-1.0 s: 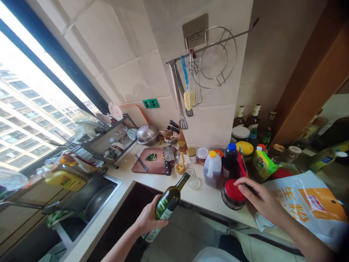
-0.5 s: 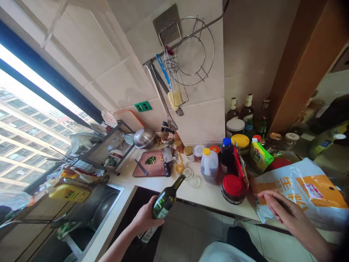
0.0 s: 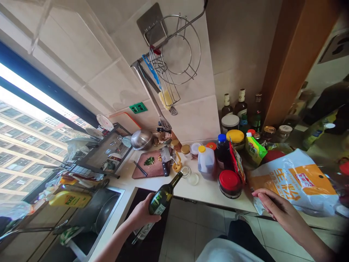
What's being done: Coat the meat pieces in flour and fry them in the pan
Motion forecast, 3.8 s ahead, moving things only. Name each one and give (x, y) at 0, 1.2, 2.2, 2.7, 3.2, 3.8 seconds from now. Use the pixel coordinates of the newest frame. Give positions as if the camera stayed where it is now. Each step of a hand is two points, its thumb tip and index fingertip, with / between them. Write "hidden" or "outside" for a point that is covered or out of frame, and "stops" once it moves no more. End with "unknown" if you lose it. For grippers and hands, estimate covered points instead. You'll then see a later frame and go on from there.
dark green olive oil bottle: (157, 207) (154, 204) (150, 202) (149, 200) (149, 199) (147, 197)
left hand: (156, 216)/(158, 197) (154, 215)/(156, 195) (151, 212)/(154, 194) (150, 210)/(152, 194) (150, 209)/(153, 192) (148, 205)/(151, 189)
right hand: (258, 194)/(254, 197) (250, 199)/(247, 205) (246, 201)/(244, 207) (246, 200)/(244, 207) (247, 201)/(245, 208) (249, 204)/(246, 208)

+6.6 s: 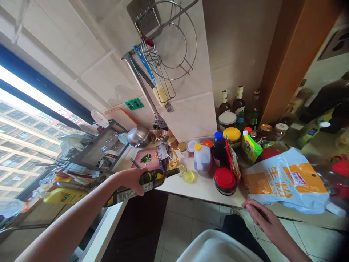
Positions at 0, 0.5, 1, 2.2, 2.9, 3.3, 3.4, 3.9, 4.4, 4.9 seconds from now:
dark green olive oil bottle: (139, 186) (142, 179) (147, 174) (154, 170) (154, 169) (153, 170) (153, 170) (150, 171) stops
left hand: (140, 194)/(148, 177) (144, 188)/(149, 170) (150, 184)/(155, 167) (157, 181)/(162, 165) (156, 182)/(162, 165) (155, 182)/(161, 164) (155, 182)/(161, 165) (152, 183)/(158, 165) (153, 186)/(158, 167) (151, 188)/(157, 167)
right hand: (247, 205)/(244, 209) (248, 205)/(245, 209) (252, 207)/(248, 211) (262, 209)/(257, 212) (263, 210)/(257, 213) (262, 209)/(256, 213) (261, 209)/(255, 213) (215, 202)/(214, 209) (165, 182)/(168, 187) (165, 180)/(167, 187)

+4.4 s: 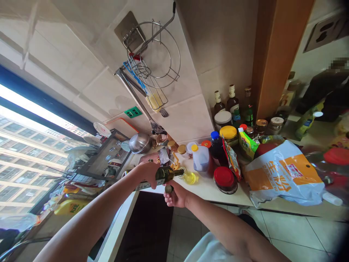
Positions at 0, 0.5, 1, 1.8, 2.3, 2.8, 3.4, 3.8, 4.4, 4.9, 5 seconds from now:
dark green olive oil bottle: (152, 176) (150, 178) (148, 178) (146, 179) (146, 179) (146, 180) (146, 180) (146, 180) (147, 181) (146, 184) (146, 184)
left hand: (154, 190)/(158, 171) (152, 191)/(158, 171) (149, 192)/(155, 172) (147, 194)/(154, 173) (148, 194)/(153, 174) (147, 195)/(153, 174) stops

